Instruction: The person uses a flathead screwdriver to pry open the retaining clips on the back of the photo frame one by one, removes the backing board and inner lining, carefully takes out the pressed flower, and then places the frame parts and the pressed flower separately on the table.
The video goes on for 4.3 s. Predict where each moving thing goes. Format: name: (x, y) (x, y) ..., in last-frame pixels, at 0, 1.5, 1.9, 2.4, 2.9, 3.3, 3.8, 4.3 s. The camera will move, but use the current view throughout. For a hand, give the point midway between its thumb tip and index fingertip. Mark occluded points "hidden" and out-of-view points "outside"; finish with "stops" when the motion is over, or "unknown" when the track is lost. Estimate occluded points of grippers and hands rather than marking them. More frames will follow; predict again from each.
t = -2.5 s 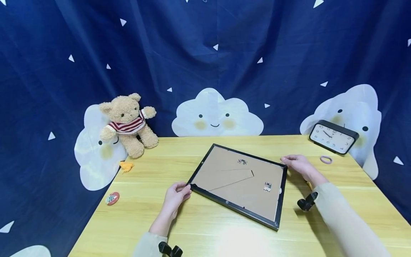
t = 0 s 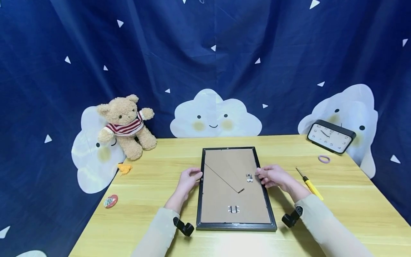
brown backing board: (234, 184) (235, 185) (234, 184) (235, 183) (235, 183) (235, 183) (235, 182) (244, 183)
left hand: (200, 172) (202, 182) stops
right hand: (256, 172) (254, 177) (255, 174) (255, 172) (254, 172) (259, 168) (259, 174) (267, 176)

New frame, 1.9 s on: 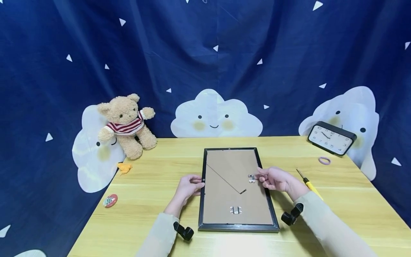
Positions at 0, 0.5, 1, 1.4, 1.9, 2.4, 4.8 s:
brown backing board: (235, 185) (236, 184) (236, 184) (236, 183) (235, 183) (245, 183) hidden
right hand: (256, 175) (256, 173) (255, 173) (260, 169) (260, 175) (268, 177) unknown

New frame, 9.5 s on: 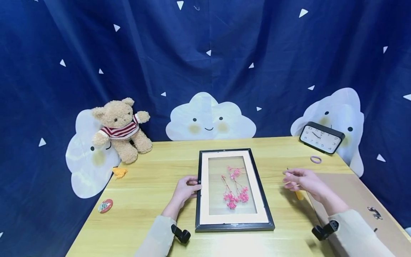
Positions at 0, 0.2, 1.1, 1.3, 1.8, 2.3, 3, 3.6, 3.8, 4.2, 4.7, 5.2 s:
small pink pressed flower sprig: (235, 172) (235, 172) (235, 172) (235, 172) (235, 173) (236, 174) (236, 176) (236, 175) (236, 173) (235, 171) (246, 168) (262, 161)
right hand: (286, 175) (276, 174) (245, 167) (242, 167) (240, 169) (240, 174) (240, 176) (241, 174) (241, 173) (241, 171) (251, 168) (270, 165)

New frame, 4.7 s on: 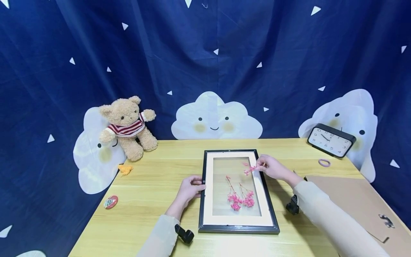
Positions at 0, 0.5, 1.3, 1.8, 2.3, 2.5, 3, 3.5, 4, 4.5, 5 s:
small pink pressed flower sprig: (251, 169) (268, 163) (275, 168) stops
right hand: (256, 170) (276, 167) (283, 178) (278, 177) (272, 168) (261, 170) (242, 181) (241, 185) (240, 186) (243, 189) (243, 191)

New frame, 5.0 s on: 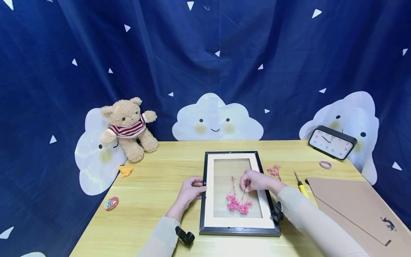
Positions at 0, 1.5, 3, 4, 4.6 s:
pink pressed flower sprig: (244, 205) (244, 190) (284, 172) stops
right hand: (244, 192) (257, 185) (293, 181) (276, 176) (246, 177)

